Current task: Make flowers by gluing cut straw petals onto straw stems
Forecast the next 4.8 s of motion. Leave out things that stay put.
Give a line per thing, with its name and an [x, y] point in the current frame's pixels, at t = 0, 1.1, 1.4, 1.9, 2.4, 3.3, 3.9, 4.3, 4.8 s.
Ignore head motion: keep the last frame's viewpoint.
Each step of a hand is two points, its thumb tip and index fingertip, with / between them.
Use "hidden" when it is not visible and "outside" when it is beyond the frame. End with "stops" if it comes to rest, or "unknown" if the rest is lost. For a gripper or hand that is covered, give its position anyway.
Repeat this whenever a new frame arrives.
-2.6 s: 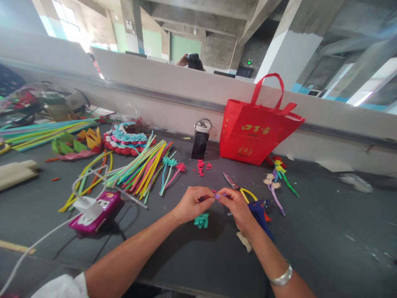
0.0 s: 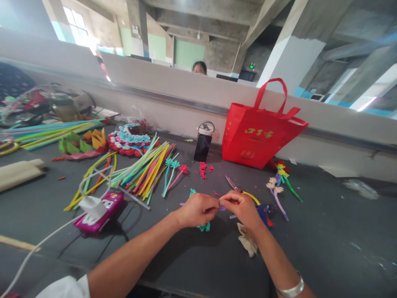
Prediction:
purple straw: [220, 208] [216, 199] [220, 209] [218, 196] stops
left hand: [213, 210]/[217, 216] [212, 202]/[214, 208] [217, 208]/[221, 213] [217, 197]/[215, 200] [216, 197]/[215, 197] [214, 205]/[213, 205] [215, 206]/[216, 201] [215, 200]/[219, 201] [219, 202]/[214, 205]

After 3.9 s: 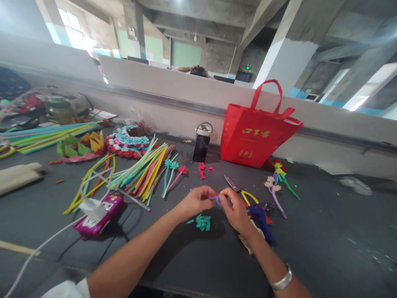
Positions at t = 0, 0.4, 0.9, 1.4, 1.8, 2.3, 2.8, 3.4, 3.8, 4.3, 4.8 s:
purple straw: [214, 199] [215, 199] [216, 197] [217, 193] [218, 194] [194, 222] [217, 196] [215, 196] [197, 229] [218, 195] [193, 220]
left hand: [215, 205]/[216, 200] [215, 200]/[219, 201] [218, 201]/[214, 204] [218, 197]/[217, 196] [216, 198]/[221, 197] [220, 202]/[215, 204] [217, 201]/[217, 200] [217, 199]/[216, 204] [214, 201]/[210, 204] [214, 197]/[221, 194] [219, 200]/[215, 203]

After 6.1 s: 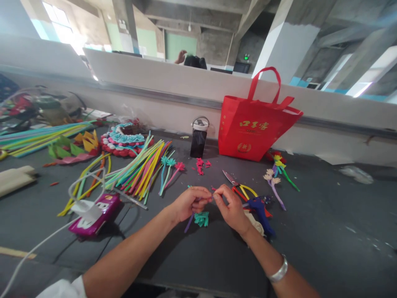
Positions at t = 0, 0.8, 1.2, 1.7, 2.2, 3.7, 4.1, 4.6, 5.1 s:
purple straw: [190, 219] [214, 191] [190, 217] [210, 192] [214, 191] [214, 191] [210, 191] [199, 188] [201, 191]
left hand: [212, 196]/[209, 200] [211, 193]/[215, 192] [215, 196]/[212, 198] [210, 196]/[215, 191] [212, 196]/[214, 200] [212, 194]/[216, 193] [215, 192]/[214, 194] [208, 184]/[204, 185] [210, 185]/[206, 187]
right hand: [216, 194]/[216, 200] [219, 190]/[218, 195] [218, 192]/[217, 198] [220, 189]/[219, 195] [218, 190]/[218, 198] [219, 189]/[218, 195] [220, 189]/[218, 194] [242, 181]/[242, 178] [261, 215]/[262, 212]

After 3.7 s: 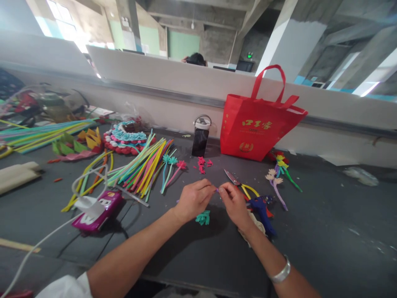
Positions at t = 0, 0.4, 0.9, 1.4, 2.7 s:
purple straw: [216, 190] [212, 190] [201, 186] [203, 190] [203, 186]
blue hot glue gun: [261, 208] [261, 208] [261, 207] [261, 206] [256, 237]
left hand: [213, 193]/[217, 192] [217, 191]/[216, 193] [210, 182]/[206, 183] [212, 184]/[208, 186] [211, 186]/[209, 187]
right hand: [220, 188]/[219, 194] [222, 188]/[220, 193] [245, 180]/[244, 177] [262, 215]/[264, 212] [244, 186]/[244, 180]

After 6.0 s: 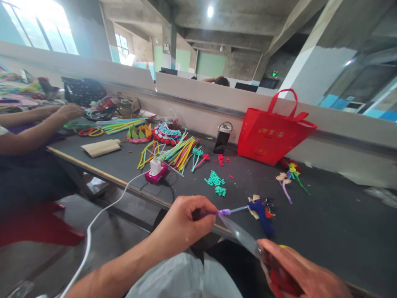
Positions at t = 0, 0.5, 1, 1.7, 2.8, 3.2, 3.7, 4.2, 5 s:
purple straw: [210, 214] [210, 215] [219, 212] [214, 238] [206, 246] [205, 237] [200, 232] [190, 236] [188, 237]
red and yellow handled scissors: hidden hidden hidden [251, 216] [248, 216] [244, 215] [248, 231] [250, 249] [251, 258]
left hand: [216, 219]/[219, 223] [221, 219]/[219, 221] [216, 206]/[219, 216] [233, 226]/[230, 233] [232, 228]/[224, 230] [229, 224]/[225, 225] [220, 220]/[218, 222] [215, 221]/[216, 222] [213, 227]/[216, 226]

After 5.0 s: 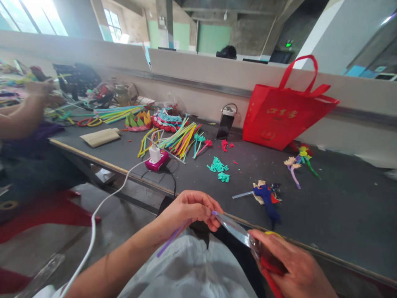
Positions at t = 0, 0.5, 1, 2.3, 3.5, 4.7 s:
purple straw: [185, 226] [175, 239] [171, 241] [190, 229] [187, 232] [187, 234]
red and yellow handled scissors: [253, 243] [255, 257] [254, 269] [243, 257] stops
left hand: [212, 215]/[216, 215] [218, 218]/[220, 221] [218, 222]/[220, 228] [211, 210]/[214, 212] [213, 214]/[211, 217] [215, 215]/[213, 219]
right hand: [265, 257]/[249, 233] [260, 265]/[248, 243] [251, 290]/[241, 277] [236, 286]/[229, 269] [233, 275]/[229, 263] [233, 280]/[230, 264]

